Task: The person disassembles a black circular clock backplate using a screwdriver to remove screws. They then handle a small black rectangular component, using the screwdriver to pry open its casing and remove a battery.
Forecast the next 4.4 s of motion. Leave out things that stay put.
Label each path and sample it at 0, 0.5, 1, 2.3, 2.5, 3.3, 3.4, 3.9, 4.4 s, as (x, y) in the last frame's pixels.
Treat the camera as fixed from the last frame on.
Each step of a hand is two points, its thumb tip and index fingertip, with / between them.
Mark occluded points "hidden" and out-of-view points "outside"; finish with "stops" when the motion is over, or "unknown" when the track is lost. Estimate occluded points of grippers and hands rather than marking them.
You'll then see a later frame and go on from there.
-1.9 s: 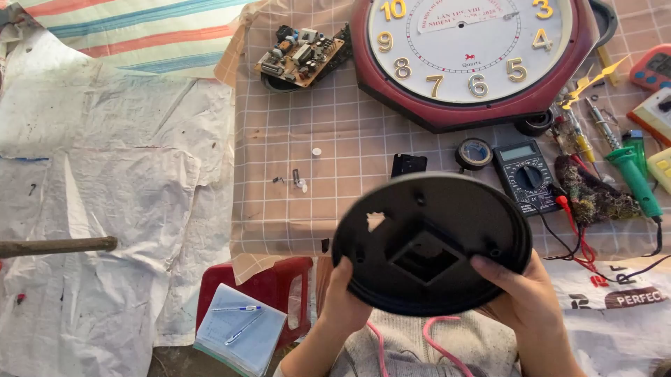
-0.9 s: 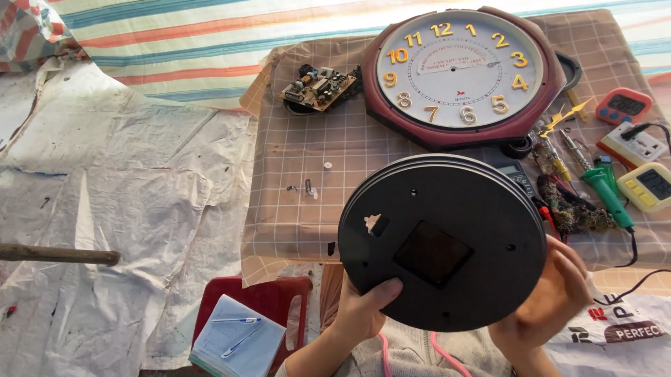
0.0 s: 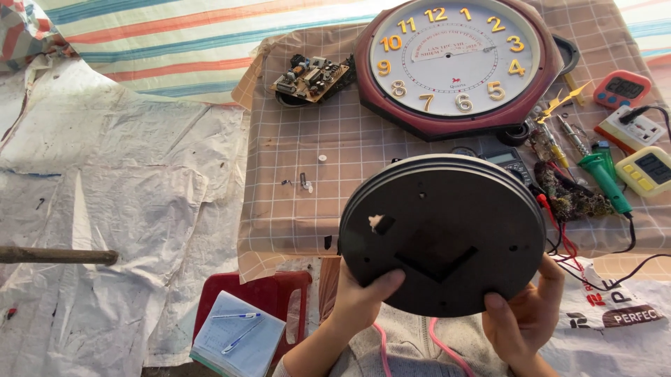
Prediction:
black round clock backplate: (441, 236) (423, 235) (440, 258) (432, 243) (426, 249) (422, 250) (422, 250) (422, 250) (427, 254)
small black square clock movement case: (436, 248) (414, 246) (435, 271) (427, 251) (429, 253) (427, 252) (427, 252) (426, 252) (429, 257)
left hand: (403, 274)/(393, 237) (384, 242)/(366, 215) (413, 261)/(388, 232) (412, 240)/(384, 209) (395, 250)/(395, 231) (396, 251)/(409, 249) stops
right hand: (496, 296)/(538, 253) (455, 299)/(498, 274) (461, 262)/(496, 221) (444, 238)/(479, 210) (453, 241)/(476, 217) (423, 274)/(422, 265) (424, 271)/(419, 264) (421, 263)/(417, 264) (421, 262)/(420, 265)

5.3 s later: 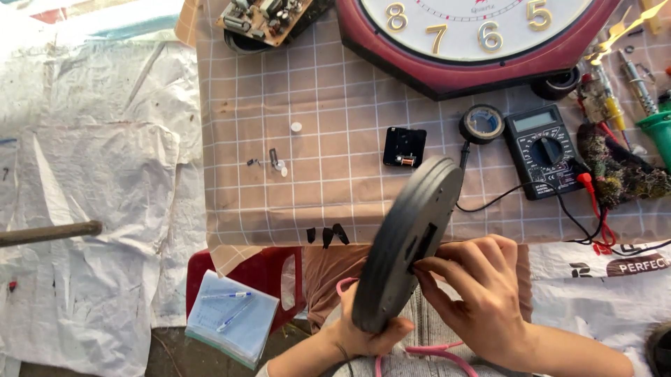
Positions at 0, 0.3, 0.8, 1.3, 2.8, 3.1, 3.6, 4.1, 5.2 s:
black round clock backplate: (409, 245) (409, 242) (411, 242) (397, 240) (322, 160) (302, 152) (321, 153) (348, 165) (377, 169)
small black square clock movement case: (425, 246) (424, 244) (421, 250) (416, 242) (333, 159) (310, 152) (329, 152) (354, 163) (385, 173)
yellow screwdriver with clear handle: (610, 102) (610, 102) (610, 102) (610, 102) (610, 102) (610, 102) (624, 91) (586, 159) (433, 210)
left hand: (408, 324)/(387, 312) (404, 322)/(380, 309) (368, 295)/(381, 290) (398, 333)/(388, 295) (325, 210)/(305, 212) (318, 195)/(291, 200) (327, 201)/(306, 194) (350, 225)/(332, 211) (362, 222)/(342, 201)
right hand: (416, 270)/(420, 267) (418, 273)/(421, 267) (422, 283)/(423, 274) (416, 268)/(419, 263) (497, 224)/(500, 202) (640, 145)/(643, 134) (622, 118)/(637, 97) (544, 173)/(558, 151) (432, 212)/(422, 204)

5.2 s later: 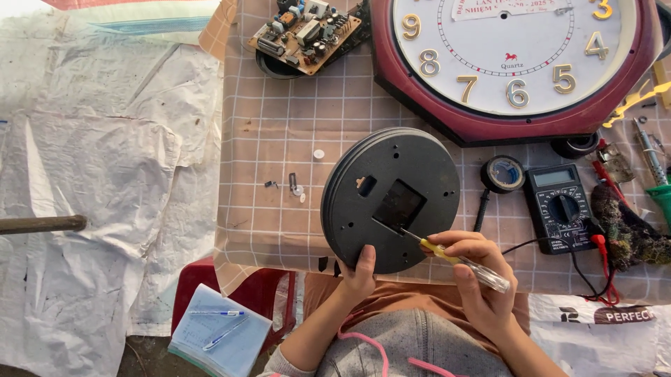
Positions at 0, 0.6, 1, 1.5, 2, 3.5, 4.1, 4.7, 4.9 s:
black round clock backplate: (391, 201) (388, 200) (387, 200) (387, 200) (377, 198) (375, 195) (378, 196) (387, 200) (389, 201)
small black square clock movement case: (399, 206) (398, 206) (397, 206) (396, 208) (386, 199) (383, 194) (386, 197) (395, 205) (398, 207)
yellow screwdriver with clear handle: (461, 262) (456, 247) (453, 249) (452, 251) (487, 250) (635, 159) (645, 208) (473, 237) (465, 234)
left hand: (372, 253)/(353, 229) (372, 251)/(353, 223) (373, 254)/(368, 250) (371, 251)/(363, 226) (369, 250)/(355, 244) (354, 233)/(353, 218) (363, 243)/(356, 236) (367, 252)/(354, 233) (367, 251)/(351, 226)
right hand: (462, 265)/(449, 253) (459, 267)/(468, 249) (470, 262)/(483, 254) (475, 265)/(463, 257) (544, 279)/(517, 268) (651, 197)/outside (659, 218)/outside (507, 240)/(491, 229) (496, 238)/(482, 231)

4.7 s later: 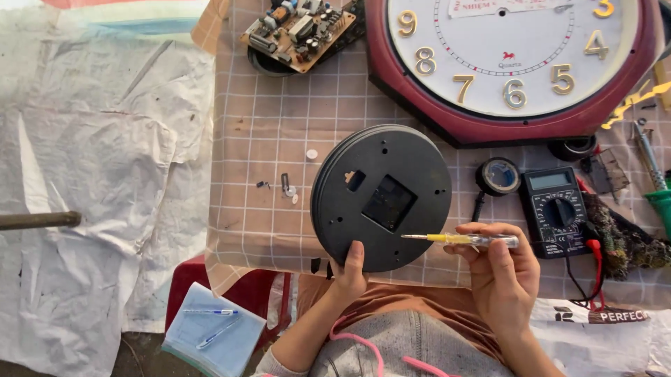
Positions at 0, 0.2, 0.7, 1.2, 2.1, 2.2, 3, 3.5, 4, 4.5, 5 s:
black round clock backplate: (381, 199) (382, 200) (388, 205) (385, 202) (386, 203) (385, 203) (381, 204) (384, 206) (389, 216) (439, 250) (458, 292)
small black square clock movement case: (389, 203) (392, 206) (396, 212) (394, 208) (395, 211) (394, 211) (389, 212) (392, 213) (403, 224) (428, 252) (469, 298)
yellow screwdriver with clear handle: (464, 240) (456, 236) (437, 253) (415, 252) (438, 249) (445, 258) (443, 260) (436, 258) (423, 283) (461, 308) (464, 320)
left hand: (360, 250)/(347, 231) (360, 250)/(344, 225) (372, 258)/(378, 245) (371, 253)/(366, 231) (371, 255)/(364, 230) (370, 257)/(359, 229) (365, 258)/(357, 255) (364, 259)/(358, 257) (374, 280)/(370, 253) (416, 317)/(414, 284) (412, 276)/(410, 276)
right hand: (498, 243)/(483, 232) (487, 241)/(474, 233) (460, 266)/(461, 264) (425, 274)/(415, 244) (450, 271)/(459, 249) (451, 261)/(462, 268) (459, 278)/(443, 271) (441, 274)/(444, 249) (407, 267)/(409, 249) (433, 311)/(445, 270) (466, 343)/(459, 327)

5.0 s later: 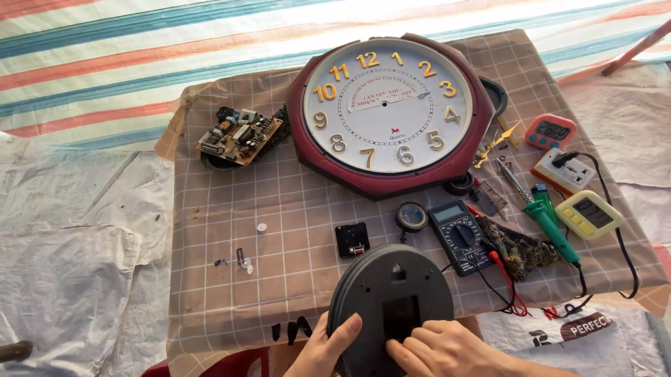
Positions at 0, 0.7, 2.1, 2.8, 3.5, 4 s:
black round clock backplate: (391, 314) (383, 289) (317, 269) (315, 277) (338, 268) (330, 266)
small black square clock movement case: (401, 317) (384, 297) (319, 280) (318, 282) (330, 268) (325, 264)
yellow screwdriver with clear handle: (385, 330) (390, 345) (327, 317) (333, 316) (356, 297) (348, 297)
left hand: (354, 311)/(357, 315) (347, 328)/(350, 297) (289, 306)/(288, 289) (301, 287)/(290, 278) (310, 286)/(262, 262) (327, 322)/(325, 280)
right hand: (397, 354)/(394, 344) (380, 328)/(380, 321) (326, 300)/(328, 293) (337, 307)/(329, 297) (353, 300)/(350, 285) (348, 298)/(346, 283)

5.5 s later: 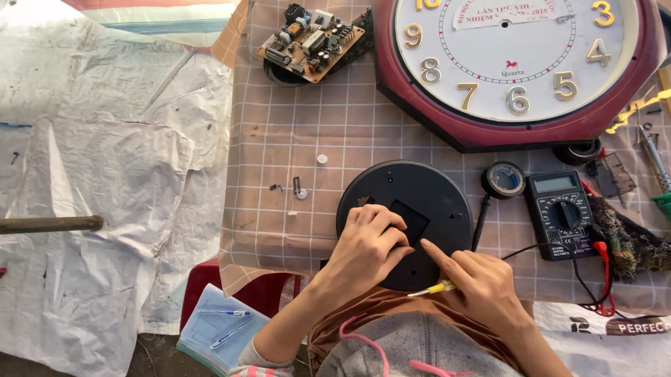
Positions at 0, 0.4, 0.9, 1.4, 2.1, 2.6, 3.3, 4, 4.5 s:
small black square clock movement case: (407, 223) (411, 222) (398, 245) (443, 281) (437, 297) (424, 309) (454, 288) (443, 298) (450, 320)
yellow screwdriver with clear handle: (449, 286) (504, 274) (503, 215) (507, 221) stops
left hand: (411, 248)/(403, 244) (414, 250)/(409, 246) (365, 233)/(390, 233) (415, 250)/(435, 260) (416, 259)/(431, 280) (401, 268)/(409, 287) (433, 277)/(438, 260) (431, 290)/(429, 278) (444, 334)/(426, 323)
right hand: (440, 272)/(427, 243) (490, 260)/(494, 237) (491, 230)/(510, 208) (412, 305)/(445, 250) (392, 319)/(439, 260) (393, 347)/(422, 270) (431, 295)/(459, 270) (437, 309)/(448, 279) (452, 321)/(449, 311)

